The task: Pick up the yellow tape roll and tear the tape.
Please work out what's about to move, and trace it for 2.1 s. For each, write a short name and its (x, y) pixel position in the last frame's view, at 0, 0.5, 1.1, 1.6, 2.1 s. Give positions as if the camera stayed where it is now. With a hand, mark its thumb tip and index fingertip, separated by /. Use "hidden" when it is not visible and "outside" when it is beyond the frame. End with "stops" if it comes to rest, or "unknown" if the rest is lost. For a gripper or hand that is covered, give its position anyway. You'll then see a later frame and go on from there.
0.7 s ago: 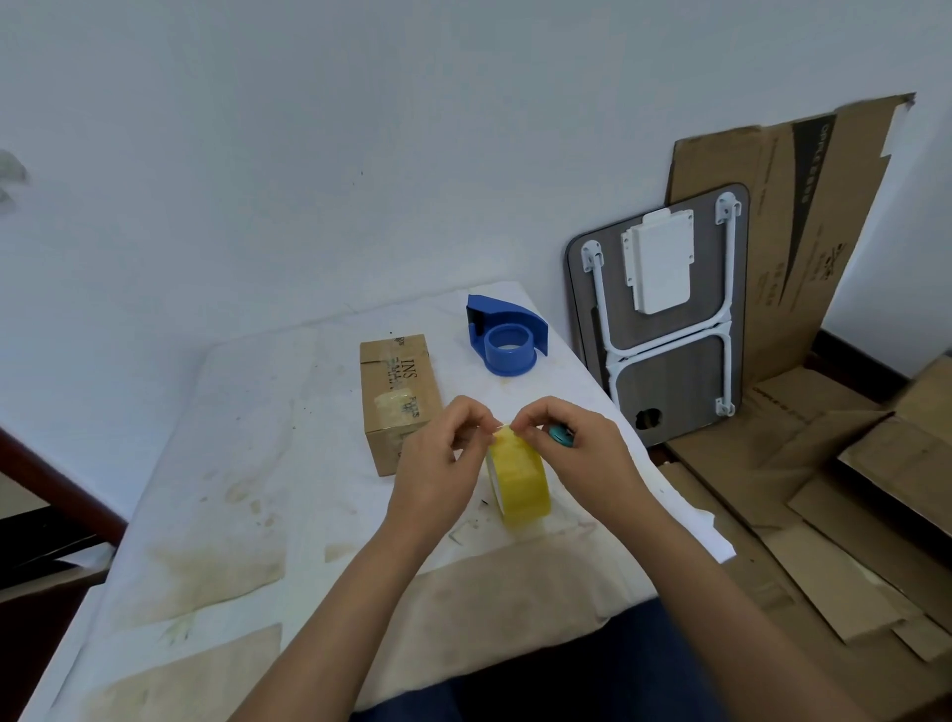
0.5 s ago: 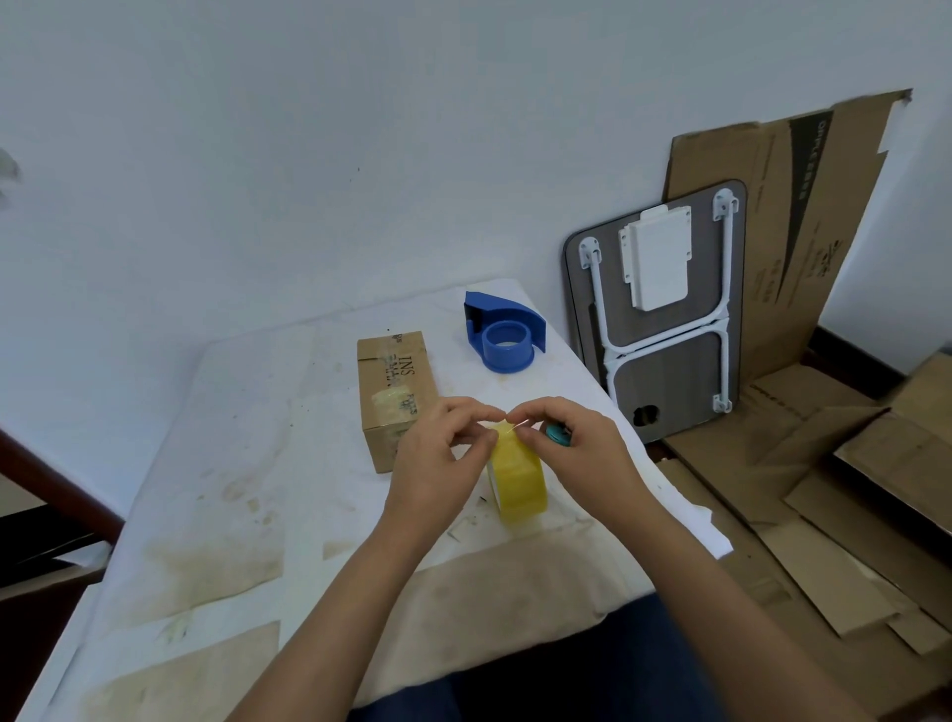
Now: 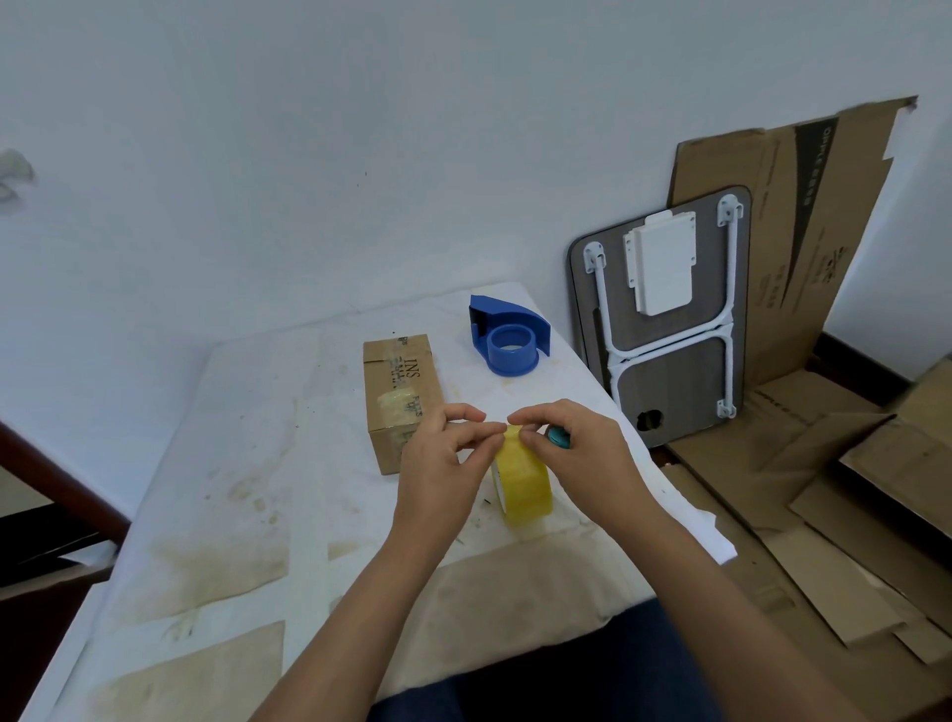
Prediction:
yellow tape roll: (521, 478) (515, 476) (526, 484) (544, 402) (550, 410)
left hand: (498, 431)/(501, 421) (493, 422)/(498, 425) (504, 438)/(502, 424) (447, 397)/(445, 403) (386, 395)/(388, 397)
right hand: (525, 430)/(511, 418) (517, 428)/(534, 439) (524, 432)/(535, 426) (548, 403)/(548, 382) (556, 381)/(546, 372)

